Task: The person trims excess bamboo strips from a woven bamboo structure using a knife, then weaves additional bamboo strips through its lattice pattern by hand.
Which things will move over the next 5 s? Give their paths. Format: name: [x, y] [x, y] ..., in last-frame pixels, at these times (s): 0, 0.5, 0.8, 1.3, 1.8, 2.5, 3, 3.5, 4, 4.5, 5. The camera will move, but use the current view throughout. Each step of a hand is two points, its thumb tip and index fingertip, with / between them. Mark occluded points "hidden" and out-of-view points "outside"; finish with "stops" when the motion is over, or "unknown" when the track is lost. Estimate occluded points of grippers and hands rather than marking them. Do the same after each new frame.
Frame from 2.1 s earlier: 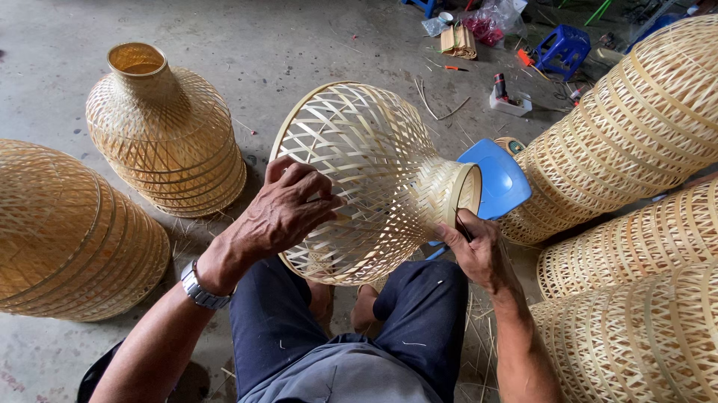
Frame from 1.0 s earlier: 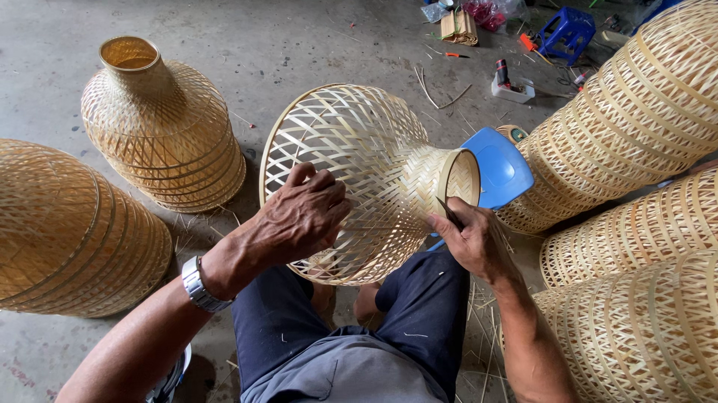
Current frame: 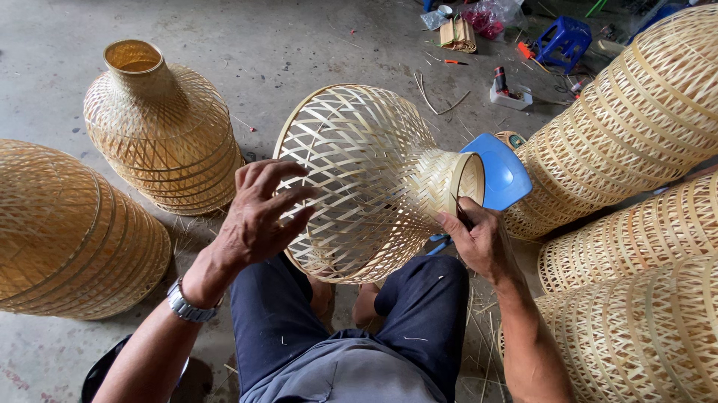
woven bamboo lampshade: [370, 182] [366, 180] [366, 179] [368, 173] [369, 168] [366, 166] [357, 149] [367, 144] [370, 147] [369, 139] [383, 143]
knife with wooden handle: [463, 217] [454, 220] [453, 219] [456, 219] [455, 218] [451, 219] [442, 226] [455, 206] [450, 218] [449, 224] [463, 220]
left hand: [313, 212]/[316, 193] [352, 218]/[340, 192] [350, 216]/[345, 194] [339, 216]/[323, 194] [338, 209]/[321, 177] [339, 204]/[314, 170] [257, 175]/[268, 173] [262, 181]/[287, 183] [265, 159]/[286, 164] [266, 170]/[279, 170] [290, 187]/[277, 169]
right hand: [441, 213]/[447, 218] [432, 216]/[447, 226] [433, 216]/[443, 228] [433, 213]/[450, 230] [433, 213]/[447, 229] [430, 213]/[446, 230] [422, 225]/[440, 233] [428, 196]/[440, 210] [427, 211]/[437, 220] [424, 218]/[446, 233] [438, 211]/[449, 232]

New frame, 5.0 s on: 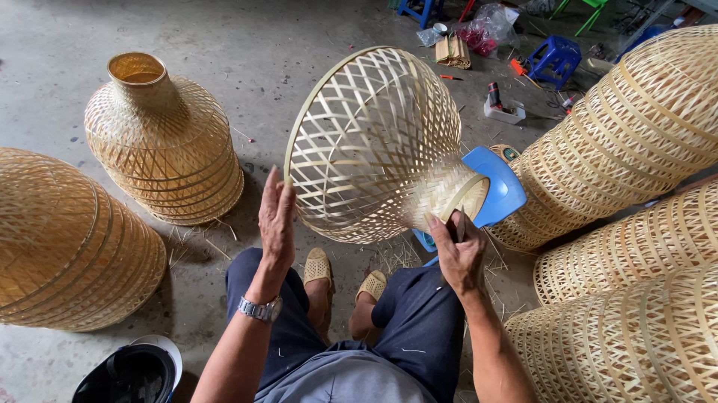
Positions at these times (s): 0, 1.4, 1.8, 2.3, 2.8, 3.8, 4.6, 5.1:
woven bamboo lampshade: [381, 151] [374, 157] [376, 164] [370, 173] [370, 177] [371, 184] [371, 186] [381, 191]
knife with wooden handle: [459, 228] [458, 240] [467, 256] [467, 261] [469, 265] [467, 270] [463, 265] [471, 261]
left hand: [288, 192]/[276, 174] [283, 193]/[280, 169] [274, 201]/[285, 183] [282, 214]/[284, 194] [281, 214]/[283, 198] [287, 169]/[285, 148] [292, 162]/[291, 157] [336, 224]/[344, 197]
right hand: [434, 219]/[444, 240] [436, 229]/[436, 233] [453, 231]/[449, 235] [451, 236]/[447, 237] [453, 243]/[448, 240] [449, 249]/[447, 240] stops

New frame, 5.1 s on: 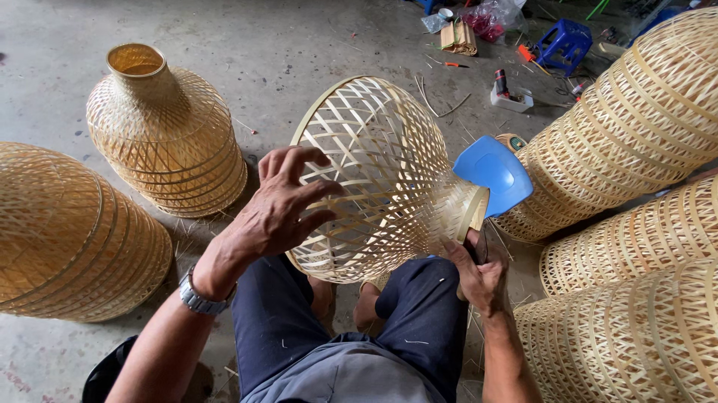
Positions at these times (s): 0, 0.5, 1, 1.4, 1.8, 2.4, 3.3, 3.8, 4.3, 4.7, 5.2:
woven bamboo lampshade: [381, 184] [373, 188] [374, 188] [374, 185] [372, 182] [370, 179] [370, 177] [370, 176] [368, 178] [365, 180] [365, 184]
knife with wooden handle: [473, 253] [472, 251] [472, 251] [469, 250] [467, 249] [466, 249] [463, 253] stops
left hand: [336, 218]/[344, 191] [327, 221]/[338, 200] [332, 233]/[339, 202] [343, 233]/[349, 210] [341, 231]/[348, 214] [333, 213]/[302, 155] [341, 219]/[320, 160] [338, 217]/[338, 177] [335, 218]/[336, 182] [334, 222]/[336, 184] [266, 195]/[267, 175]
right hand: [448, 244]/[445, 233] [445, 238]/[441, 232] [443, 240]/[440, 231] [443, 240]/[439, 232] [441, 242]/[436, 237] [442, 237]/[439, 231] [439, 243]/[436, 239] [439, 245]/[435, 240] [436, 247]/[433, 244] [430, 249]/[429, 246] [438, 245]/[436, 237]

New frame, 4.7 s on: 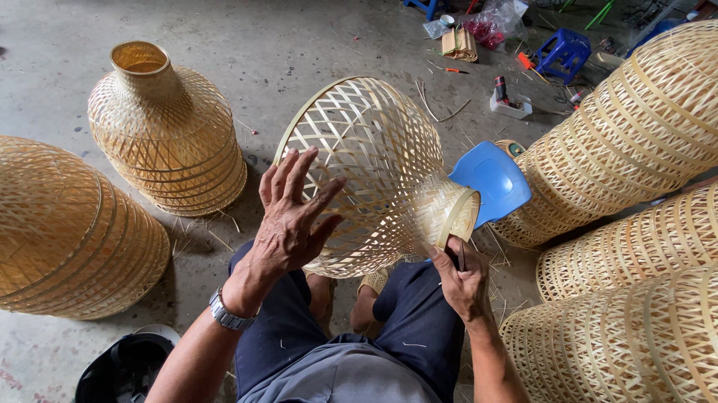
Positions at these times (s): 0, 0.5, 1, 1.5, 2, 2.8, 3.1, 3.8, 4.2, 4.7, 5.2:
left hand: [340, 220]/[343, 182] [273, 190]/[275, 171] [279, 190]/[283, 182] [276, 192]/[282, 181] [279, 188]/[280, 181] [276, 191]/[276, 180] [278, 198]/[277, 186] [284, 203]/[283, 180] [281, 206]/[281, 184] [278, 204]/[281, 182] [365, 244]/[337, 179]
right hand: [433, 250]/[431, 247] [442, 246]/[439, 239] [439, 249]/[437, 239] [441, 250]/[439, 245] [436, 255]/[436, 254] [436, 255]/[433, 257] [437, 239]/[446, 255] [444, 229]/[439, 234] [449, 232]/[443, 236] [451, 232]/[447, 238] [441, 237]/[435, 239]

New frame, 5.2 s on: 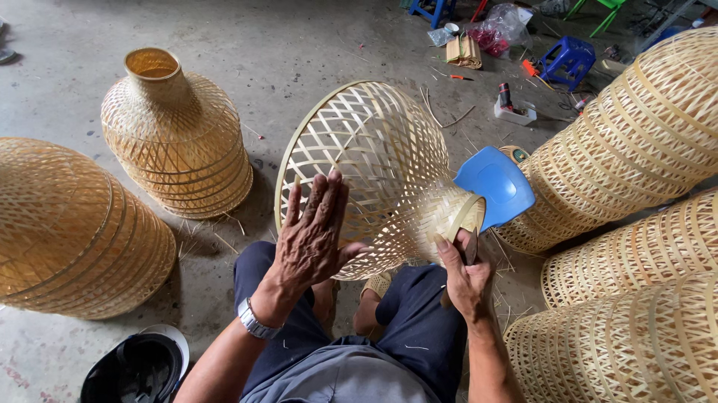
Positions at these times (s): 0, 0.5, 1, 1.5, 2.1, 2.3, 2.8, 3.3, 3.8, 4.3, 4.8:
woven bamboo lampshade: [375, 182] [385, 179] [379, 181] [371, 164] [383, 158] [380, 161] [373, 148] [381, 166] [378, 188] [377, 180] [377, 170]
knife with wooden handle: [463, 256] [456, 260] [443, 273] [457, 262] [458, 249] [453, 250] [447, 251] [460, 238] [452, 243] [447, 252] [444, 266]
left hand: [369, 247]/[342, 183] [368, 263]/[351, 198] [254, 149]/[286, 153] [271, 185]/[280, 186] [257, 168]/[290, 160] [273, 162]/[291, 167] [271, 178]/[281, 176] [284, 201]/[296, 195] [323, 184]/[292, 159] [332, 205]/[279, 165] [330, 215]/[271, 170]
right hand: [444, 241]/[439, 243] [435, 243]/[440, 255] [433, 254]/[436, 258] [436, 241]/[438, 247] [441, 232]/[454, 256] [436, 235]/[446, 249] [427, 237]/[433, 246] [437, 223]/[446, 242] [434, 233]/[437, 231] [430, 238]/[441, 241] [427, 247]/[437, 250]

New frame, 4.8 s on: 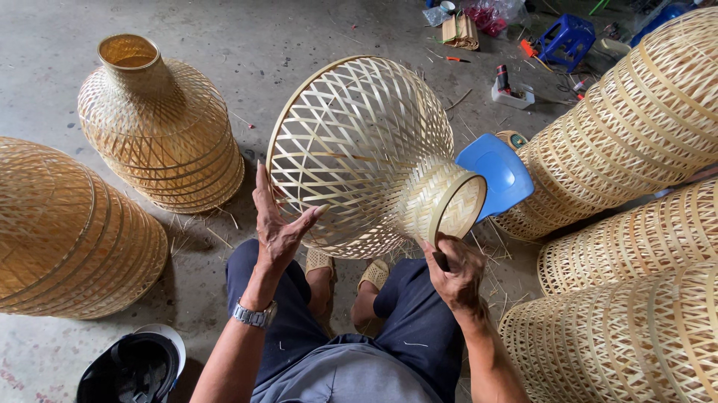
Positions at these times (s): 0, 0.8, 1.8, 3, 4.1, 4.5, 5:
woven bamboo lampshade: [370, 162] [370, 154] [365, 160] [355, 153] [359, 160] [367, 152] [365, 155]
knife with wooden handle: [441, 260] [437, 284] [424, 288] [440, 241] [435, 245] [438, 245] [430, 244]
left hand: [323, 210]/[259, 166] [308, 228]/[269, 182] [306, 234]/[278, 191] [329, 234]/[265, 201] [328, 203]/[259, 166] [276, 187]/[244, 159] [271, 174]/[279, 176]
right hand: [424, 240]/[434, 244] [403, 263]/[401, 250] [385, 275]/[384, 259] [423, 213]/[428, 226] [411, 229]/[414, 245] [419, 233]/[428, 249] [422, 236]/[424, 232]

